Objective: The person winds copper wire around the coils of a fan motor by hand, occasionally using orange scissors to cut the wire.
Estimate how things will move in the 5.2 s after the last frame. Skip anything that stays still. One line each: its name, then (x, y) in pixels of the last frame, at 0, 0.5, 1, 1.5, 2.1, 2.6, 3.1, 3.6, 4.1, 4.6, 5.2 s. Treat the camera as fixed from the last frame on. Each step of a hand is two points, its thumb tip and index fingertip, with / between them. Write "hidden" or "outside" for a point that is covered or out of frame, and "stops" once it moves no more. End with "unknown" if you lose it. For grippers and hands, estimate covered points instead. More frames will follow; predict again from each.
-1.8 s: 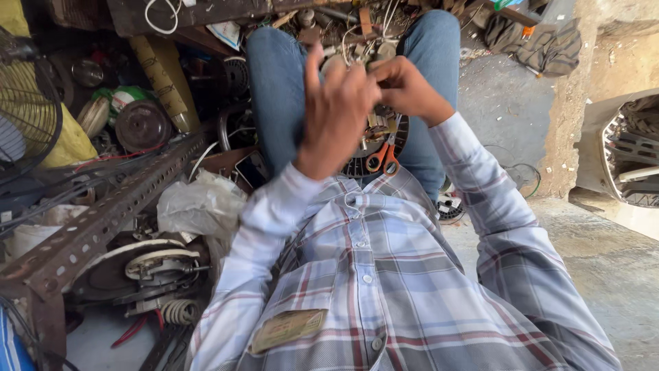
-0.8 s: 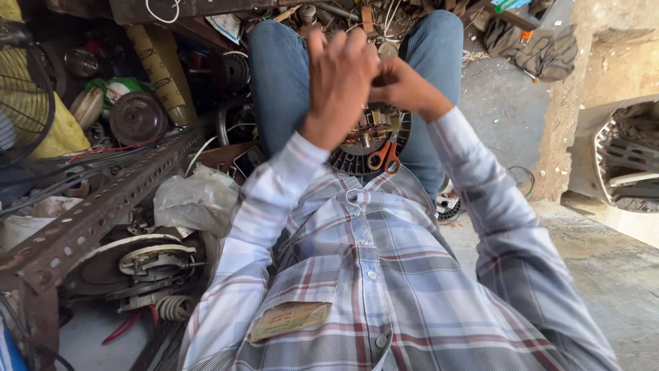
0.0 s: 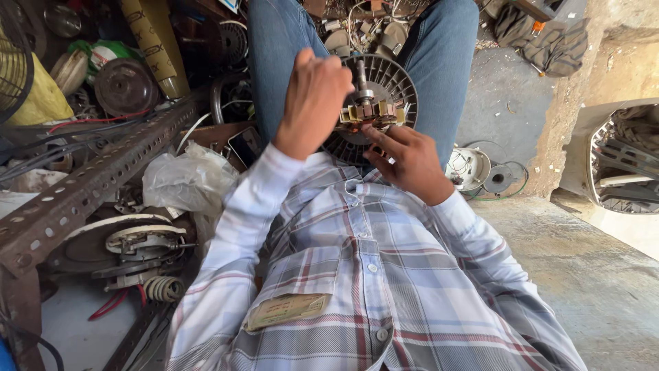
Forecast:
fan motor stator with shaft: (370, 112) (388, 113) (370, 120) (379, 118) (369, 118) (382, 115) (364, 114) (379, 118) (364, 110) (361, 122) (364, 116)
thin copper wire: hidden hidden (285, 71) (283, 67) (281, 62) (275, 64) (269, 67) (273, 68) (278, 69) (272, 75) (266, 85)
left hand: (351, 78)/(343, 87) (383, 115)/(376, 110) (355, 129)/(349, 133) (377, 62)/(373, 71) (352, 124)/(348, 128) (382, 66)/(375, 72) (352, 133)/(351, 136) (381, 65)/(376, 71) (352, 134)/(351, 138) (352, 80)/(341, 85) (348, 170)/(336, 162)
right hand: (370, 155)/(369, 133) (378, 96)/(375, 88) (369, 157)/(365, 139) (367, 88)/(362, 82) (370, 155)/(369, 136) (368, 83)/(365, 77) (370, 149)/(367, 132) (370, 92)/(368, 87) (370, 145)/(364, 127) (373, 142)/(374, 131) (357, 143)/(361, 132)

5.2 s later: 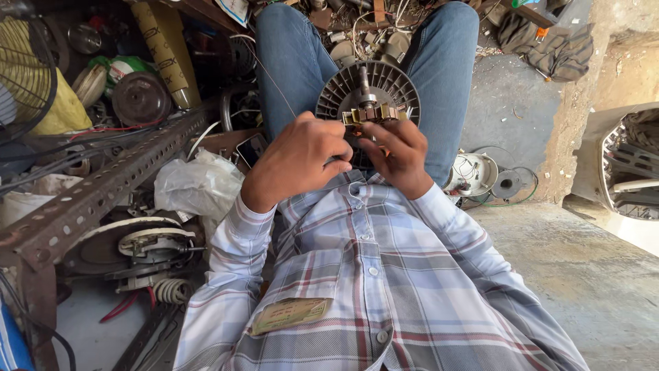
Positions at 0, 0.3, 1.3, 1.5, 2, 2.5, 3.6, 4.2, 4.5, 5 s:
thin copper wire: (274, 82) hidden hidden hidden (289, 85) hidden hidden hidden (286, 76) (285, 69)
left hand: (354, 166)/(342, 158) (352, 106)/(337, 104) (372, 42)/(360, 47) (376, 69)/(367, 76) (371, 165)/(370, 152) (372, 51)/(361, 51) (346, 66)/(340, 72) (381, 116)/(378, 118) (366, 155)/(360, 153) (366, 45)/(353, 50)
right hand: (363, 142)/(367, 129) (369, 144)/(371, 136) (359, 93)/(355, 88) (371, 91)/(370, 89) (386, 132)/(382, 117) (391, 118)/(401, 114) (372, 152)/(368, 126) (377, 91)/(372, 85) (376, 134)/(373, 121) (387, 93)/(399, 97)

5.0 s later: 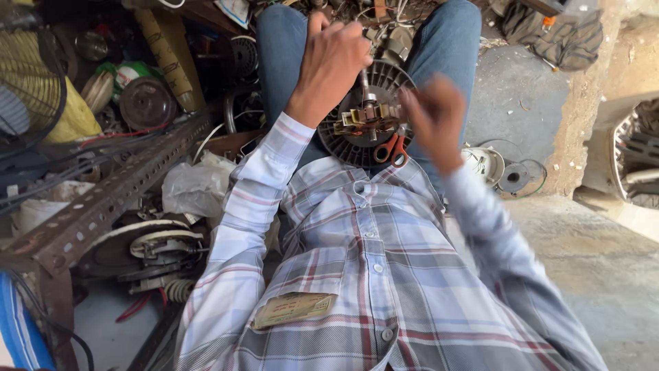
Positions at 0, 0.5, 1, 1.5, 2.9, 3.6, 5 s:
thin copper wire: (292, 76) (292, 69) hidden hidden hidden (294, 80) (288, 43)
left hand: (372, 51)/(359, 56) (380, 136)/(376, 137) (370, 114)/(358, 112) (367, 64)/(355, 64) (374, 48)/(365, 50) (363, 164)/(358, 169) (359, 89)/(348, 97)
right hand: (393, 98)/(406, 102) (382, 95)/(377, 90) (372, 158)/(371, 130) (388, 124)/(402, 117) (392, 86)/(408, 87) (383, 148)/(374, 133) (372, 156)/(370, 130)

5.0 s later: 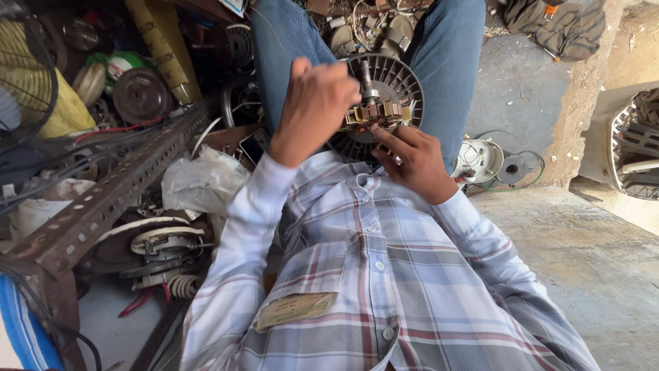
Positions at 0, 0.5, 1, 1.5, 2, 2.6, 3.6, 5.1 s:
fan motor stator with shaft: (374, 112) (370, 113) (372, 109) (366, 123) (376, 136) (383, 134) (389, 145) (392, 151)
thin copper wire: (282, 41) (277, 63) (274, 81) (270, 97) (276, 102) (275, 110) (276, 118) hidden
left hand: (359, 88)/(347, 96) (377, 31)/(366, 39) (373, 55)/(365, 64) (358, 164)/(363, 152) (360, 165)/(365, 162) (363, 173)/(371, 169) (375, 186)/(368, 191) (399, 106)/(386, 105)
right hand: (373, 155)/(371, 129) (372, 79)/(370, 73) (364, 87)/(360, 83) (391, 98)/(391, 93) (388, 151)/(384, 147) (434, 171)/(436, 190) (422, 186)/(421, 174) (396, 124)/(393, 122)

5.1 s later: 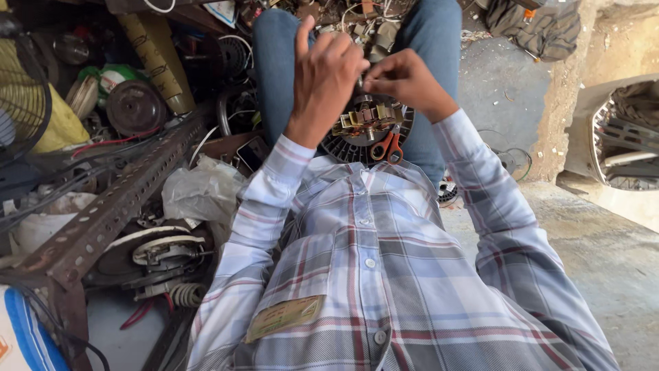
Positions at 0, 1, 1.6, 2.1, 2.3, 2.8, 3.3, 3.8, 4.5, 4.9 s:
fan motor stator with shaft: (368, 116) (361, 115) (361, 115) (364, 110) (361, 116) (362, 111) (364, 111) (380, 112) (364, 112) (380, 112)
left hand: (368, 59)/(355, 59) (356, 63)/(343, 62) (366, 173)/(364, 160) (352, 83)/(341, 80) (369, 51)/(357, 52) (368, 158)/(361, 158) (350, 72)/(339, 70) (379, 111)/(370, 118) (356, 57)/(348, 63) (380, 86)/(372, 93)
right hand: (369, 87)/(366, 86) (378, 122)/(391, 118) (378, 97)/(383, 90) (368, 145)/(372, 132) (365, 90)/(367, 83) (387, 104)/(386, 95) (367, 151)/(363, 127) (370, 93)/(368, 87) (367, 152)/(367, 132) (367, 85)/(365, 83)

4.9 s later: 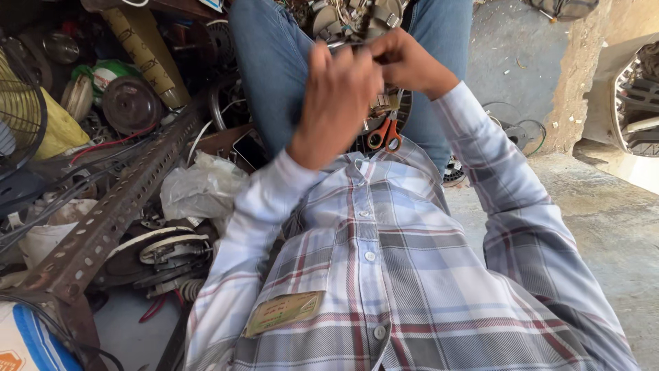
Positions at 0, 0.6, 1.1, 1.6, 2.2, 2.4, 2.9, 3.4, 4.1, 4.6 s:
fan motor stator with shaft: (379, 103) (363, 104) (372, 102) (362, 102) (361, 102) (359, 103) (362, 105) (362, 104) (369, 103) (360, 106)
thin copper wire: hidden (268, 53) (275, 73) (282, 91) (271, 67) (273, 87) (265, 81) (253, 62) (265, 79) (273, 89)
left hand: (376, 79)/(368, 86) (347, 96)/(330, 106) (381, 47)/(371, 46) (370, 147)/(362, 141) (378, 135)/(371, 131) (368, 152)/(359, 153) (342, 128)/(339, 120) (333, 106)/(323, 104) (374, 49)/(355, 62) (352, 156)/(344, 156)
right hand: (363, 75)/(360, 72) (367, 141)/(362, 118) (359, 62)/(360, 54) (390, 111)/(394, 101) (375, 83)/(375, 74) (379, 80)/(374, 72) (365, 141)/(363, 123) (364, 143)/(365, 122) (359, 75)/(357, 72) (367, 135)/(364, 124)

